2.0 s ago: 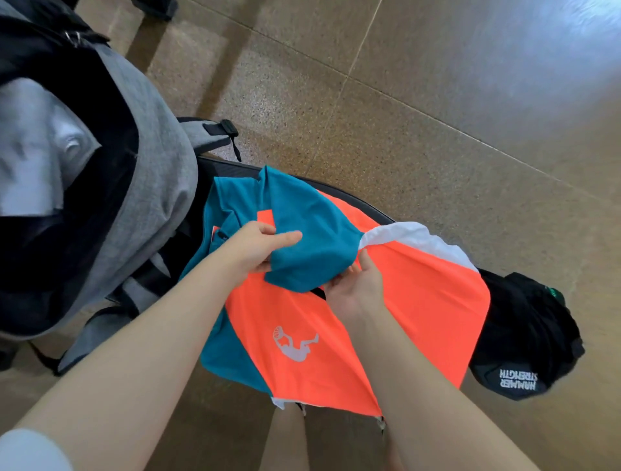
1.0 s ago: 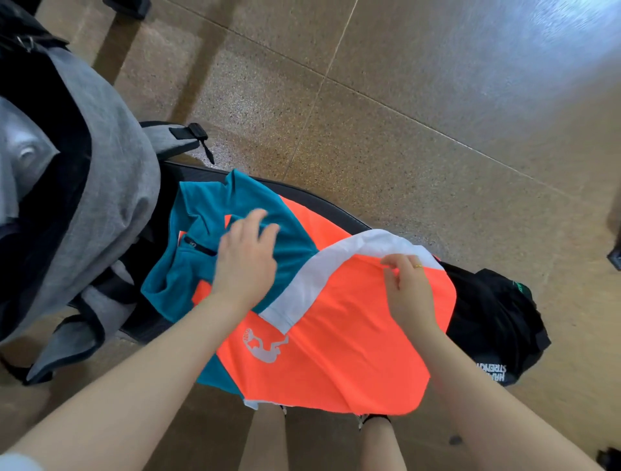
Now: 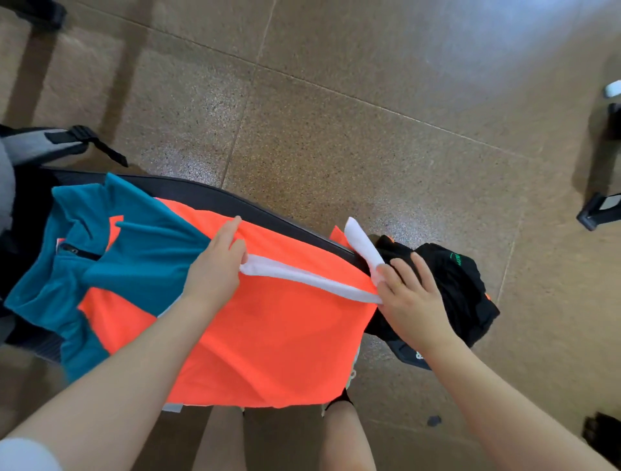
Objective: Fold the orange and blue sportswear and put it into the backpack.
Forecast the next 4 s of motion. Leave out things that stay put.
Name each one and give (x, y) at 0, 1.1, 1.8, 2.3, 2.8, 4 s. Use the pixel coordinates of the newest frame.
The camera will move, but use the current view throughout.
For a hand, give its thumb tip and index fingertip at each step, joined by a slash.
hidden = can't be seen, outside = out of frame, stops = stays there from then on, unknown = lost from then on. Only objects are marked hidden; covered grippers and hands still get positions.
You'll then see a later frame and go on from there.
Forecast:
orange and teal sports shirt: (213, 306) (231, 306) (219, 303) (216, 288) (182, 298) (187, 336)
left hand: (229, 262)/(238, 262) (304, 268)/(297, 259) (219, 233)/(223, 224) (130, 208)/(119, 171) (81, 240)/(86, 207) (103, 458)/(114, 442)
right hand: (386, 282)/(385, 282) (385, 335)/(385, 330) (364, 267)/(366, 260) (173, 222)/(186, 197) (165, 244)/(160, 209) (165, 421)/(164, 391)

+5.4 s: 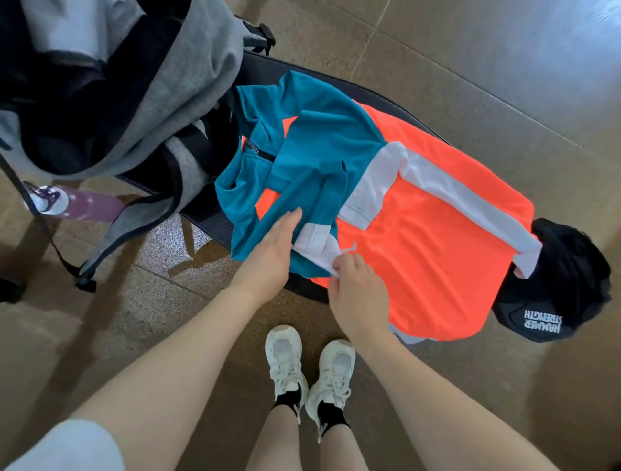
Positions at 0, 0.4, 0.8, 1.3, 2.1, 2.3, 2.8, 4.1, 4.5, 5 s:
orange and teal sports shirt: (378, 209) (373, 209) (370, 206) (368, 207) (396, 230) (407, 232) (404, 226) (409, 224) (404, 224) (383, 223)
left hand: (281, 249)/(299, 209) (275, 229)/(267, 195) (266, 214)/(259, 209) (243, 222)/(231, 212) (370, 304)/(364, 302) (380, 305)/(371, 298) (352, 275)/(357, 280) (432, 305)/(423, 270) (499, 355)/(503, 365) (478, 324)/(462, 314)
right hand: (336, 281)/(338, 271) (317, 240)/(341, 235) (311, 224)/(323, 232) (375, 185)/(374, 174) (354, 334)/(376, 315) (388, 327)/(395, 318) (474, 331)/(469, 335) (527, 341)/(514, 333) (596, 308)/(580, 316) (529, 235)/(517, 207)

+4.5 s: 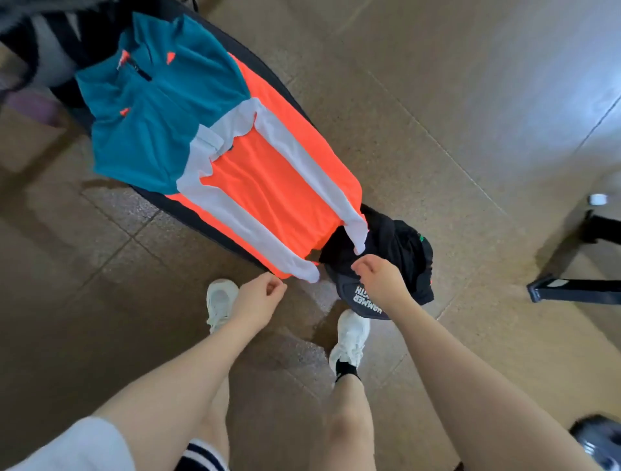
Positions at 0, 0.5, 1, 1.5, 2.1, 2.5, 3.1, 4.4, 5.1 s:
orange and teal sports shirt: (223, 151) (246, 171) (266, 191) (267, 192) (250, 176) (227, 151) (224, 150) (194, 130) (264, 187)
left hand: (282, 284)/(282, 291) (301, 276)/(291, 264) (319, 288)/(316, 280) (347, 314)/(345, 303) (296, 277)/(294, 280) (161, 160)/(178, 170) (133, 141)/(147, 149) (196, 197)/(192, 207) (200, 212)/(189, 212)
right hand: (361, 263)/(352, 270) (359, 213)/(362, 191) (359, 233)/(359, 228) (393, 254)/(398, 257) (383, 191)/(369, 194) (268, 114)/(262, 106) (231, 72)/(237, 76) (278, 124)/(292, 119) (301, 134)/(303, 119)

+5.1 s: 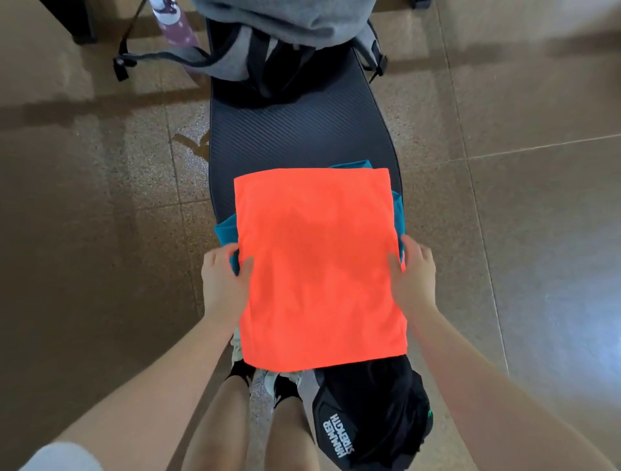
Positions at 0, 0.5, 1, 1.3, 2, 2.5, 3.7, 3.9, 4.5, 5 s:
orange and teal sports shirt: (320, 264) (321, 258) (313, 247) (315, 247) (313, 251) outside (304, 206) (306, 206) (309, 210) (313, 248)
left hand: (250, 257)/(241, 247) (249, 183)/(250, 187) (243, 201)/(215, 184) (245, 260)/(230, 264) (250, 330)/(244, 322) (161, 432)/(158, 436) (218, 165)/(213, 158) (212, 222)/(210, 211) (254, 288)/(249, 297) (236, 320)/(214, 318)
right hand: (390, 253)/(400, 237) (385, 175)/(386, 175) (381, 197)/(396, 186) (372, 251)/(402, 245) (392, 327)/(401, 326) outside (388, 177)/(400, 170) (370, 252)/(385, 260) (379, 286)/(380, 296) (409, 317)/(419, 311)

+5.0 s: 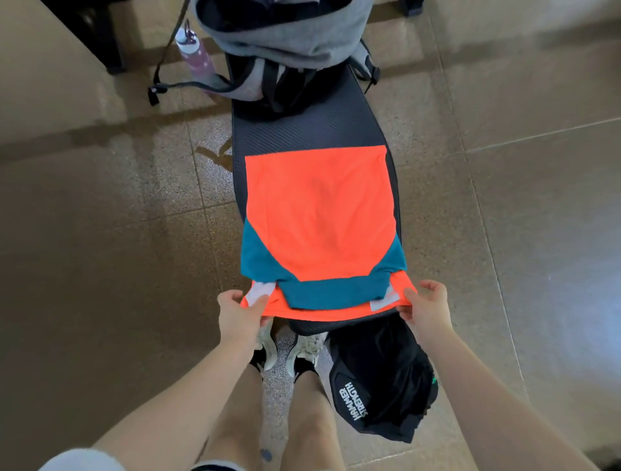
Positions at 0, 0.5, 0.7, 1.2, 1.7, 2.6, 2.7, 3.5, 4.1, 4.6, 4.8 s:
orange and teal sports shirt: (323, 233) (321, 194) (318, 190) (316, 181) (311, 178) (313, 176) (314, 178) (332, 174) (316, 191) stops
left hand: (264, 293)/(246, 292) (264, 190)/(261, 194) (241, 140)/(249, 157) (247, 152)/(250, 148) (249, 153)/(237, 136) (304, 188)/(289, 152) (314, 193)/(307, 160) (331, 182)/(342, 172) (303, 180)/(314, 169) (304, 195)/(300, 169) (303, 191)/(282, 162)
right hand: (406, 287)/(415, 282) (395, 183)/(389, 182) (396, 147)/(386, 157) (391, 160)/(391, 163) (376, 156)/(385, 144) (383, 174)/(400, 161) (379, 188)/(397, 180) (345, 192)/(358, 157) (316, 202)/(331, 172) (295, 209)/(319, 175) (334, 195)/(356, 179)

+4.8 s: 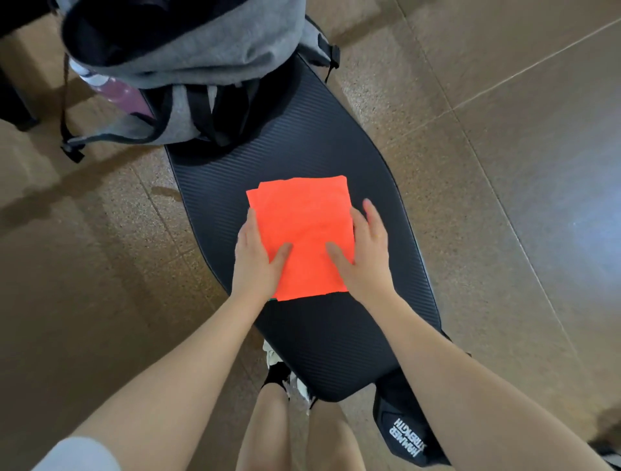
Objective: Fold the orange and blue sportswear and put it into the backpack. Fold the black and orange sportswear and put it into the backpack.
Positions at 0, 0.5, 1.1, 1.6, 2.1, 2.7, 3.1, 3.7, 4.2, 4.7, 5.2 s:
orange and teal sports shirt: (303, 236) (318, 262) (108, 152) outside outside outside outside outside outside hidden hidden
gray and black backpack: (184, 49) (184, 49) (184, 49) outside outside outside outside outside outside outside hidden
left hand: (288, 239)/(251, 207) (295, 269)/(291, 243) (59, 118)/(79, 100) outside outside outside outside outside (318, 132)/(340, 166) (511, 419)/(508, 414) (455, 360)/(461, 374)
right hand: (328, 237)/(349, 205) (330, 269)/(336, 229) (115, 108)/(110, 80) outside outside (140, 25)/outside outside outside (349, 236)/(418, 242) (456, 462)/(463, 458) (422, 396)/(438, 398)

